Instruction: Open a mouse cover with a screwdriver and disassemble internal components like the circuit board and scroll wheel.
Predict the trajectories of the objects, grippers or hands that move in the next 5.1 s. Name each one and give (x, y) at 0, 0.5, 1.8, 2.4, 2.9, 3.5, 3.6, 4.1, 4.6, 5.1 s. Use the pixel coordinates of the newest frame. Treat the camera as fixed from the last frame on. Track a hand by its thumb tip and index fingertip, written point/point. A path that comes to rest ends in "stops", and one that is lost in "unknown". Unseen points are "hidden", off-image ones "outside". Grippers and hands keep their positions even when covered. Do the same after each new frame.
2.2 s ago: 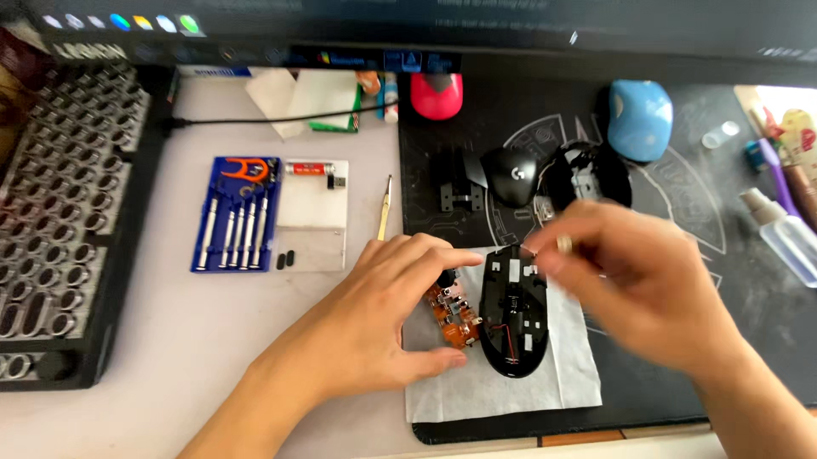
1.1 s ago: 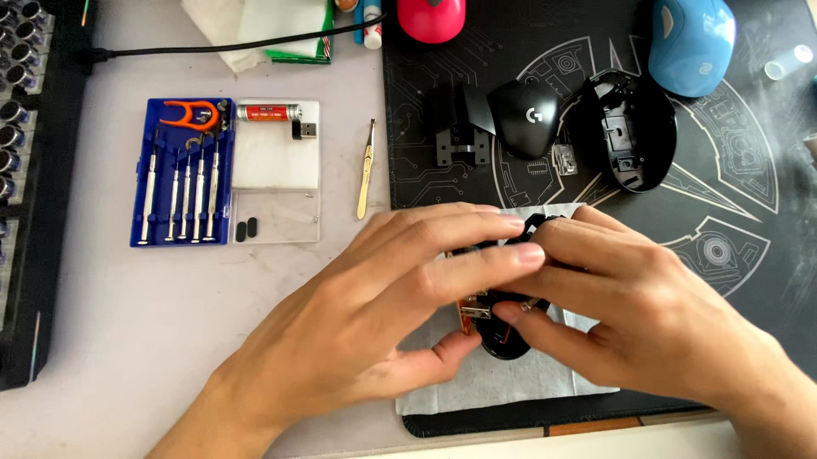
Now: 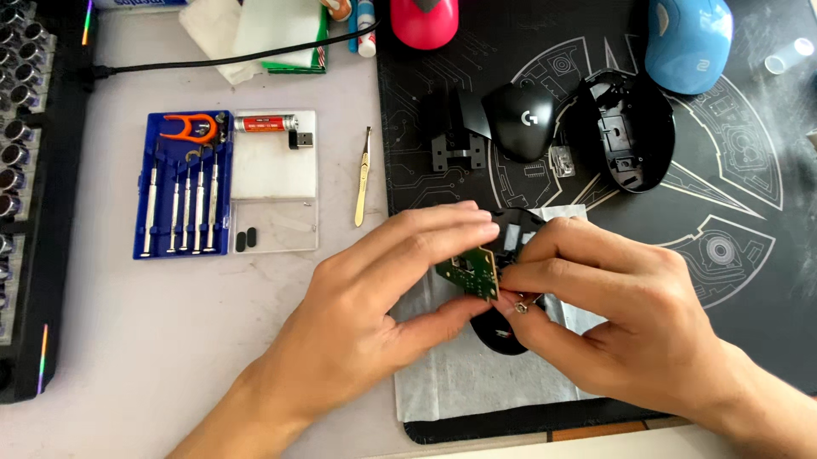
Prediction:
orange and green circuit board: (470, 272) (474, 289) (480, 287) (486, 320) (480, 311) (478, 302) (480, 303) (474, 292) (477, 301) (499, 321)
black mouse base: (508, 280) (514, 297) (521, 302) (512, 326) (496, 322) (480, 302) (480, 305) (498, 299) (484, 316) (493, 339)
small silver screwdriver: (523, 305) (548, 339) (599, 345) (587, 353) (573, 363) (562, 337) (559, 337) (559, 347) (567, 337) (610, 370)
left hand: (481, 305)/(493, 232) (496, 320)/(479, 231) (504, 314)/(479, 237) (494, 345)/(503, 270) (476, 337)/(498, 264) (467, 312)/(503, 253) (469, 312)/(504, 253) (463, 299)/(490, 246) (465, 309)/(500, 252) (481, 334)/(517, 273)
right hand: (506, 289)/(502, 292) (518, 292)/(513, 297) (524, 294)/(520, 296) (506, 340)/(514, 332) (501, 332)/(506, 322) (490, 331)/(488, 312) (490, 332)/(491, 321) (501, 317)/(503, 322) (497, 323)/(497, 317) (503, 356)/(523, 340)

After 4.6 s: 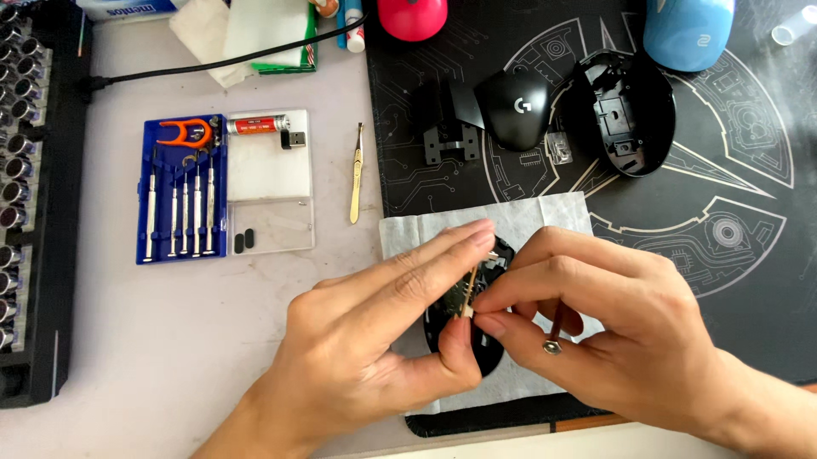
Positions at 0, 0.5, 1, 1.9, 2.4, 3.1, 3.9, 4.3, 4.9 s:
orange and green circuit board: (462, 293) (485, 312) (486, 317) (482, 320) (480, 304) (476, 313) (445, 274) (469, 297) (481, 313)
black mouse base: (472, 309) (484, 331) (492, 328) (497, 319) (497, 299) (503, 305) (533, 274) (538, 284) (532, 281)
small silver screwdriver: (557, 326) (601, 358) (612, 361) (583, 403) (596, 406) (630, 391) (635, 377) (638, 370) (633, 382)
left hand: (452, 301)/(482, 243) (468, 326)/(500, 264) (477, 330)/(499, 269) (480, 323)/(493, 268) (481, 308)/(479, 249) (474, 319)/(473, 253) (473, 331)/(421, 250) (491, 350)/(457, 257) (498, 356)/(482, 271)
right hand: (486, 315)/(485, 309) (494, 348)/(513, 331) (498, 346)/(513, 337) (513, 335)/(503, 320) (513, 323)/(505, 302) (535, 297)/(529, 287) (557, 297)/(542, 296) (525, 315)/(519, 292) (516, 331)/(514, 320)

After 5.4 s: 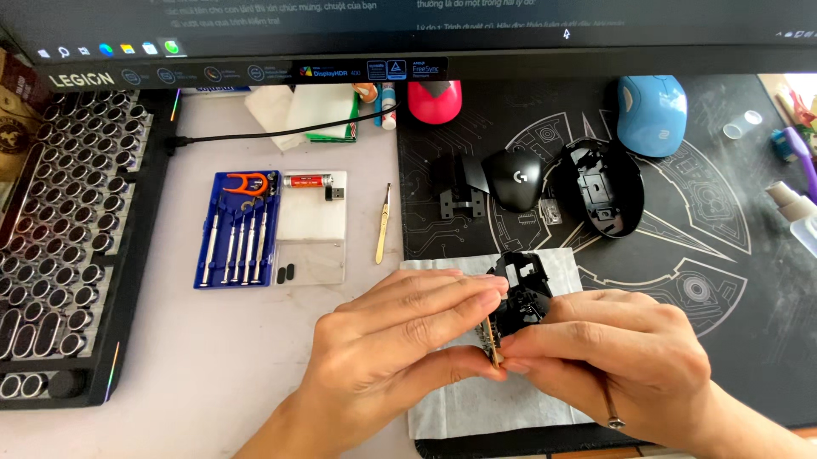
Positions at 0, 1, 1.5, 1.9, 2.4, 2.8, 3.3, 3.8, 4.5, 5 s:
orange and green circuit board: (489, 337) (473, 341) (473, 343) (476, 340) (496, 331) (501, 328) (506, 310) (500, 302) (505, 311) (497, 325)
black mouse base: (529, 310) (521, 282) (515, 280) (515, 280) (522, 301) (522, 302) (541, 312) (544, 320) (540, 313) (533, 307)
small silver screwdriver: (609, 400) (607, 377) (621, 399) (621, 401) (616, 405) (617, 427) (623, 439) hidden hidden hidden
black scroll wheel: hidden hidden hidden hidden hidden hidden (540, 319) (542, 332) (543, 330) (524, 332)
small white connector housing: hidden hidden hidden hidden hidden hidden (494, 338) (465, 310) (492, 337) (495, 353)
left hand: (501, 371)/(494, 302) (506, 370)/(477, 305) (500, 380)/(459, 361) (501, 379)/(466, 356) (495, 368)/(490, 287) (503, 365)/(494, 295) (482, 353)/(477, 284) (465, 321)/(486, 244) (488, 353)/(494, 267) (496, 368)/(494, 282)
right hand: (514, 356)/(509, 343) (523, 348)/(536, 344) (543, 365)/(548, 350) (543, 361)/(551, 349) (528, 367)/(528, 340) (534, 364)/(534, 342) (529, 362)/(536, 338) (522, 371)/(534, 360) (532, 373)/(520, 342) (527, 373)/(512, 354)

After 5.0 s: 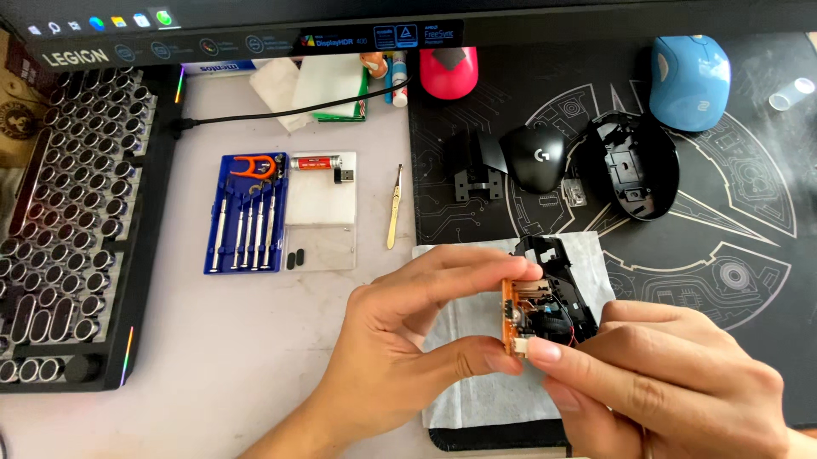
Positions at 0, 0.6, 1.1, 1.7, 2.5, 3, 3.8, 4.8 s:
orange and green circuit board: (521, 316) (529, 311) (519, 304) (507, 338) (469, 301) (478, 294) (504, 310) (510, 326)
black mouse base: (559, 296) (558, 297) (560, 293) (551, 295) (542, 283) stops
small silver screwdriver: hidden hidden (643, 426) (623, 426) (726, 399) (719, 280) (711, 295) (681, 386)
black scroll wheel: (551, 324) (566, 332) hidden hidden (505, 294) (509, 277) (527, 303) hidden
small white connector housing: (520, 346) (514, 337) (512, 327) (543, 326) (579, 326) (610, 278) (587, 298) (539, 352)
left hand: (519, 362)/(518, 269) (511, 351)/(527, 262) (512, 339)/(517, 257) (518, 366)/(511, 301) (479, 336)/(449, 267) (485, 321)/(468, 257) (514, 349)/(478, 278) (526, 366)/(492, 324)
right hand: (552, 366)/(537, 346) (565, 374)/(550, 344) (541, 343)/(554, 316) (527, 363)/(523, 345) (585, 329)/(587, 307) (607, 280)/(595, 275) (587, 300)/(582, 300) (541, 356)/(541, 346)

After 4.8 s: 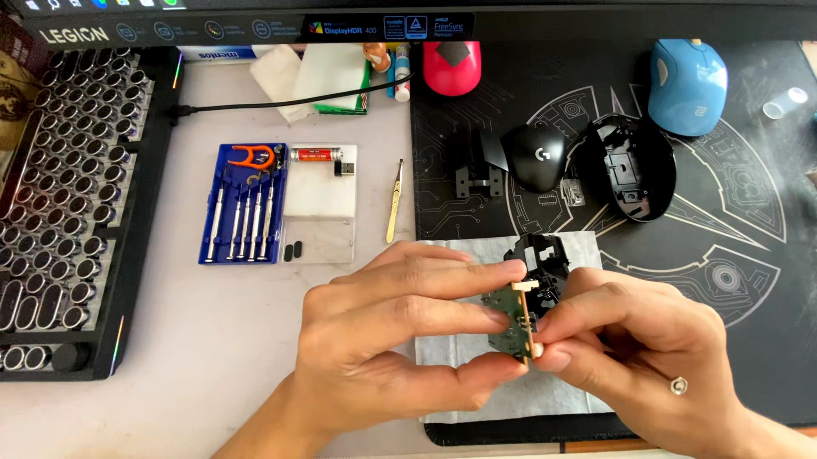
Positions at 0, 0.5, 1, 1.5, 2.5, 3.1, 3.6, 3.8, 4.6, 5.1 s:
small silver screwdriver: (677, 384) (681, 380) (681, 379) (680, 379) (678, 378) (679, 377) (680, 386) (666, 396) (661, 402) (673, 397)
left hand: (527, 362)/(495, 319) (530, 361)/(496, 319) (527, 357)/(499, 318) (529, 355)/(497, 316) (523, 355)/(503, 331) (525, 354)/(501, 333) (521, 353)/(501, 333) (517, 355)/(502, 329) stops
right hand: (539, 353)/(540, 343) (545, 356)/(542, 345) (543, 356)/(541, 345) (542, 353)/(542, 342) (538, 350)/(540, 343) (540, 350)/(540, 339) (538, 349)/(541, 338) (536, 345)/(540, 334) (537, 349)/(542, 332) (539, 347)/(543, 325)

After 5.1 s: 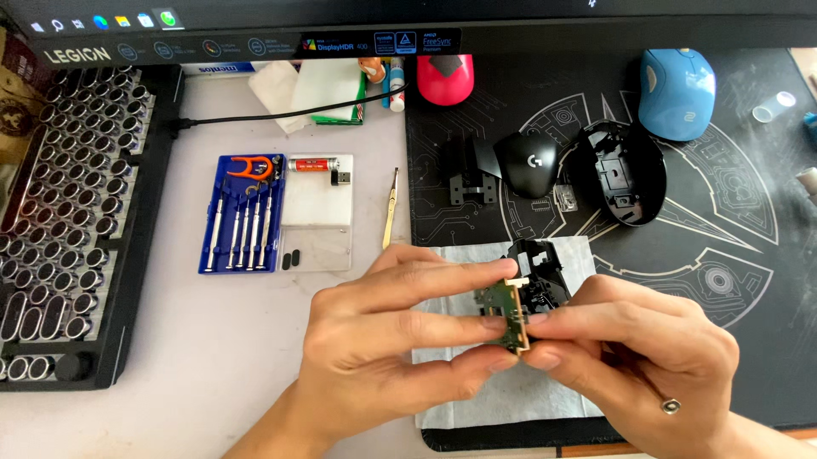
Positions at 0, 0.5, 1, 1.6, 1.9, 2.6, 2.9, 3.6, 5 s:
orange and green circuit board: (506, 314) (506, 314) (495, 298) (449, 257) (495, 289) (515, 284) (513, 301) (519, 324) (529, 334)
small silver screwdriver: (661, 398) (643, 433) (618, 423) (655, 327) (631, 306) (654, 281) (640, 282) (617, 325) (697, 287)
black scroll wheel: hidden (529, 310) (509, 270) (484, 221) (526, 256) (524, 242) (511, 248) (515, 263) (563, 240)
left hand: (510, 357)/(496, 330) (507, 357)/(465, 313) (494, 335)/(464, 254) (444, 307)/(404, 245) (492, 333)/(485, 284) (521, 372)/(490, 280) (508, 379)/(483, 215) (505, 390)/(476, 210) (514, 402)/(490, 223)
right hand: (531, 350)/(534, 328) (533, 366)/(525, 332) (519, 367)/(506, 317) (564, 263)/(552, 245) (547, 265)/(528, 229) (549, 253)/(532, 227) (543, 260)/(522, 236) (537, 279)/(535, 261) (585, 250)/(560, 258)

